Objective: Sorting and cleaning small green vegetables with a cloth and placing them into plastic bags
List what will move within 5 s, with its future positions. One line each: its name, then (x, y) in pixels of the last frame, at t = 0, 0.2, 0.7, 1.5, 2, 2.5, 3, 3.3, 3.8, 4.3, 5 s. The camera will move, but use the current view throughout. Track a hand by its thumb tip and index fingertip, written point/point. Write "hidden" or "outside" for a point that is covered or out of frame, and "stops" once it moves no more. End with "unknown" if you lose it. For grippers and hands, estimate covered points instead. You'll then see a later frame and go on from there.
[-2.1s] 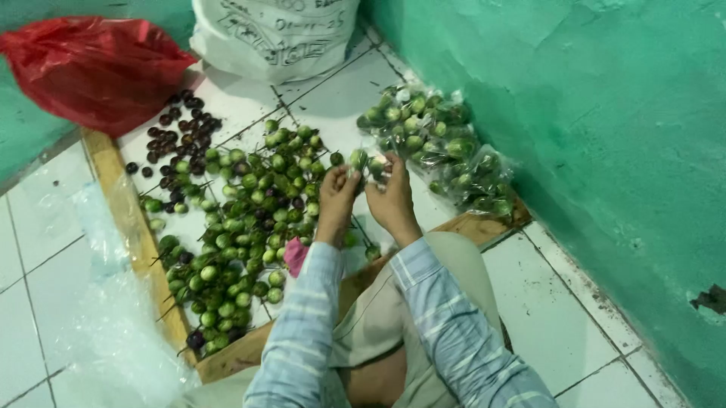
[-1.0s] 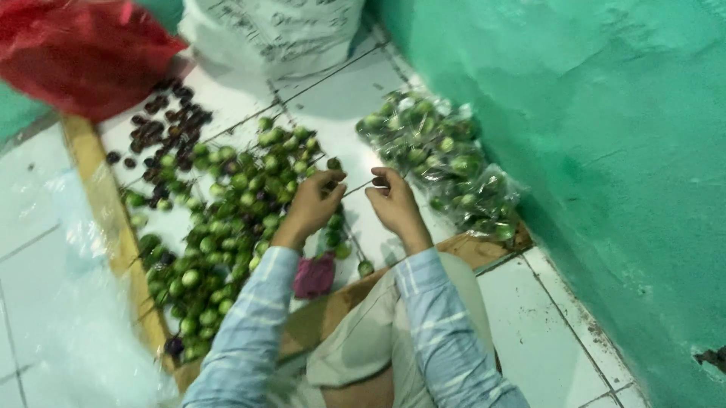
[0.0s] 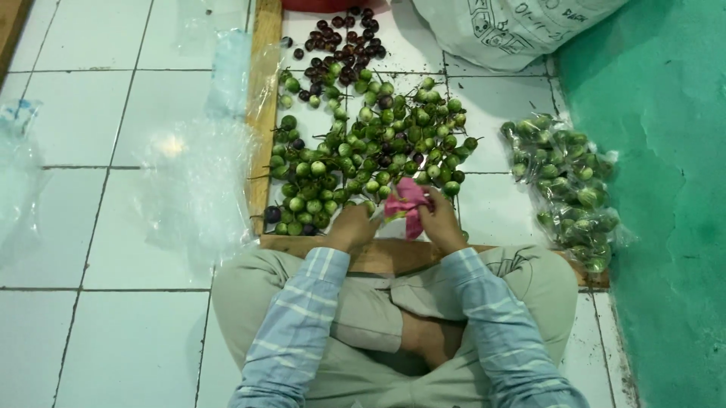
pink cloth with yellow trim: (406, 204) (408, 209) (434, 206) (464, 183) (447, 204) (487, 193) (467, 207) (462, 205) (454, 182) (474, 183) (467, 198)
small round green eggplant: hidden hidden hidden (350, 180) (407, 201) (415, 194) (422, 205) (419, 204) (404, 202) (415, 212) (421, 206)
left hand: (378, 215)/(371, 209) (402, 220)/(404, 213) (343, 186)/(325, 181) (365, 169)/(362, 175) (408, 192)/(407, 199) (403, 186)/(404, 197) (419, 199)/(418, 199) (431, 205)/(426, 197) (422, 206)/(410, 190) (433, 219)/(419, 203) (420, 208)/(423, 201)
right hand: (420, 209)/(415, 190) (416, 197)/(402, 184) (419, 209)/(419, 194) (437, 186)/(442, 170) (420, 188)/(413, 188) (476, 170)/(455, 162) (439, 186)/(432, 195) (441, 183)/(432, 193) (415, 205)/(430, 166) (443, 178)/(445, 179) (434, 187)/(433, 187)

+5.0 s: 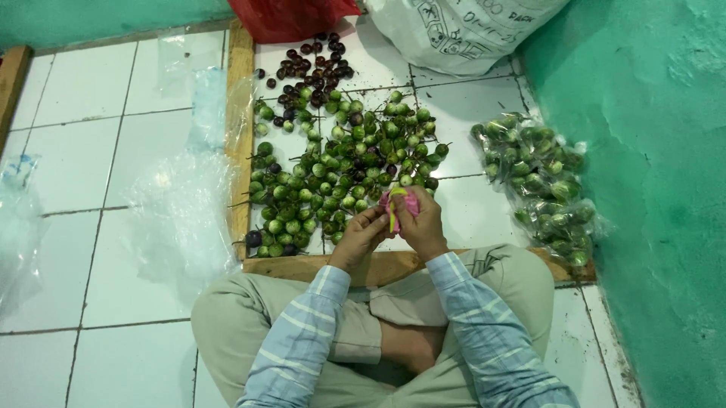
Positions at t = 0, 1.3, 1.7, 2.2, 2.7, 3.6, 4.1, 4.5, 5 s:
pink cloth with yellow trim: (398, 206) (383, 223) (386, 230) (409, 228) (392, 233) (395, 228) (372, 236) (380, 232) (428, 225)
small round green eggplant: (386, 215) (373, 222) (369, 230) (379, 229) (380, 241) (378, 245) (376, 247) stops
left hand: (387, 218)/(390, 210) (374, 209)/(377, 212) (381, 236)/(371, 204) (375, 226)/(374, 215) (378, 234)/(380, 227) (392, 252)/(381, 245) (371, 230)/(373, 232) (373, 222)/(371, 236) (384, 252)/(370, 246)
right hand: (391, 197)/(393, 197) (381, 221)/(388, 217) (372, 230)/(378, 212) (411, 213)/(408, 209) (393, 230)/(392, 221) (383, 226)/(406, 202) (357, 243)/(371, 209) (372, 231)/(372, 219) (439, 194)/(437, 198)

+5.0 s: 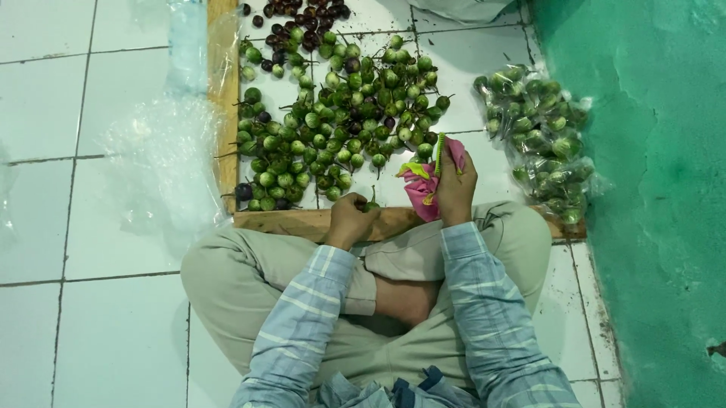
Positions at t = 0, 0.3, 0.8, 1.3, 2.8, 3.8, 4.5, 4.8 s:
pink cloth with yellow trim: (429, 178) (424, 181) (425, 179) (432, 173) (422, 147) (391, 172) (403, 159) (399, 154)
small round green eggplant: (370, 207) (375, 212) (376, 216) stops
small round green eggplant: hidden hidden hidden hidden (380, 150) (382, 163) (391, 157) (387, 164)
left hand: (379, 208)/(365, 202) (385, 214)/(370, 208) (389, 219)/(373, 219) (362, 197)/(350, 195) (368, 149)/(370, 146) (382, 162)/(387, 150) (385, 162)/(381, 160) (386, 168)/(391, 169)
right hand: (442, 145)/(439, 150) (433, 152)/(434, 148) (431, 153)/(432, 151) (448, 146)/(451, 146) (439, 130)/(419, 123) (383, 158)/(384, 153) (400, 150)/(413, 142) (379, 161)/(393, 149)

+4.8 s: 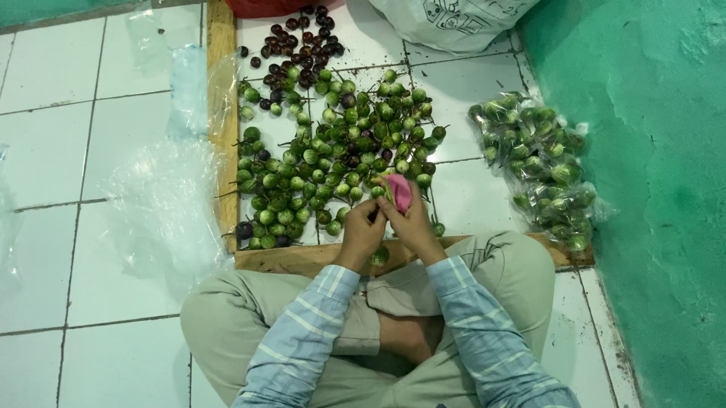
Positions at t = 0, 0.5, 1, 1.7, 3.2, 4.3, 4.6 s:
pink cloth with yellow trim: (397, 193) (430, 183) (379, 210) (395, 211) (465, 182) (448, 180) (384, 206)
small round green eggplant: (386, 202) (383, 209) (371, 217) (382, 205) (365, 259) hidden hidden
small round green eggplant: hidden hidden hidden hidden hidden (398, 195) (368, 215)
left hand: (384, 205)/(390, 205) (378, 200)/(382, 195) (372, 201)/(374, 199) (382, 203)/(383, 195) (366, 247)/(360, 251) (401, 194)/(395, 188) (374, 217)/(374, 202)
right hand: (377, 201)/(391, 188) (420, 173)/(414, 173) (372, 205)/(374, 195) (381, 203)/(384, 202) (459, 168)/(465, 167) (462, 162)/(446, 163) (363, 216)/(377, 190)

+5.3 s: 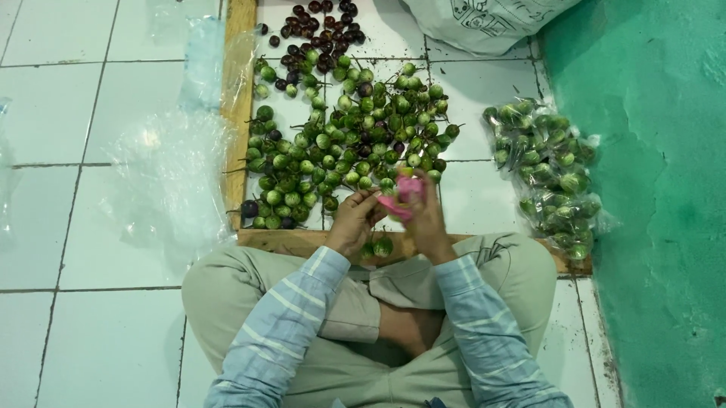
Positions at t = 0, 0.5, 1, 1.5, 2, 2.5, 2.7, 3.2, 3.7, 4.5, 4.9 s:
pink cloth with yellow trim: (404, 196) (394, 206) (400, 192) (413, 192) (401, 202) (431, 195) (387, 205) (388, 214) (400, 237) (407, 237) (407, 237)
small round green eggplant: (385, 202) (381, 216) (381, 215) (381, 213) (382, 212) (386, 205) (379, 213) (379, 219) (351, 250) hidden hidden
left hand: (379, 192)/(377, 194) (375, 199)/(376, 201) (388, 199)/(386, 197) (406, 216)/(402, 207) (399, 221)/(387, 191) (381, 203)/(378, 197) (374, 198)/(376, 195) (375, 200)/(373, 206) (358, 240)/(350, 240) (312, 227)/(305, 242) (194, 216)/(178, 211)
right hand: (403, 186)/(408, 169) (391, 197)/(388, 199) (382, 200)/(395, 181) (401, 197)/(407, 182) (383, 211)/(393, 194) (422, 184)/(425, 177) (381, 214)/(383, 185) (382, 218)/(380, 200) (397, 249)/(400, 227) (343, 228)/(343, 212) (219, 225)/(217, 213)

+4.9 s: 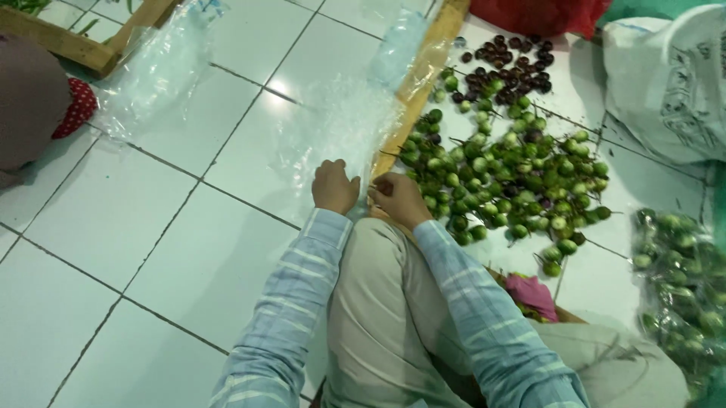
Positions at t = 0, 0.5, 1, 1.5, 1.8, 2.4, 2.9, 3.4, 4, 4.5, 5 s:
small round green eggplant: (476, 283) (476, 283) (476, 283) (476, 283) (476, 283) (476, 283) (476, 283) (472, 283) (555, 267) (545, 252) (539, 240)
small clear plastic bag: hidden (361, 177) (368, 161) (449, 154) (528, 182) (536, 235) (553, 221) (548, 222) (557, 226) (566, 228) (574, 217)
left hand: (356, 179)/(342, 167) (356, 162)/(344, 148) (360, 141)/(365, 137) (453, 133)/(451, 139) (508, 190)/(508, 191) (528, 213)/(523, 220) (545, 224)/(545, 223) (538, 211)/(538, 211) (546, 219)/(545, 221) (554, 226)/(553, 228) (557, 239)/(561, 242)
right hand: (372, 197)/(373, 185) (359, 152)/(376, 143) (381, 116)/(377, 135) (459, 142)/(456, 140) (555, 184)/(548, 184) (579, 228)/(568, 237) (572, 235)/(559, 230) (478, 295)/(494, 279) (589, 281)/(582, 257) (582, 265)/(571, 249) (560, 246)/(577, 248)

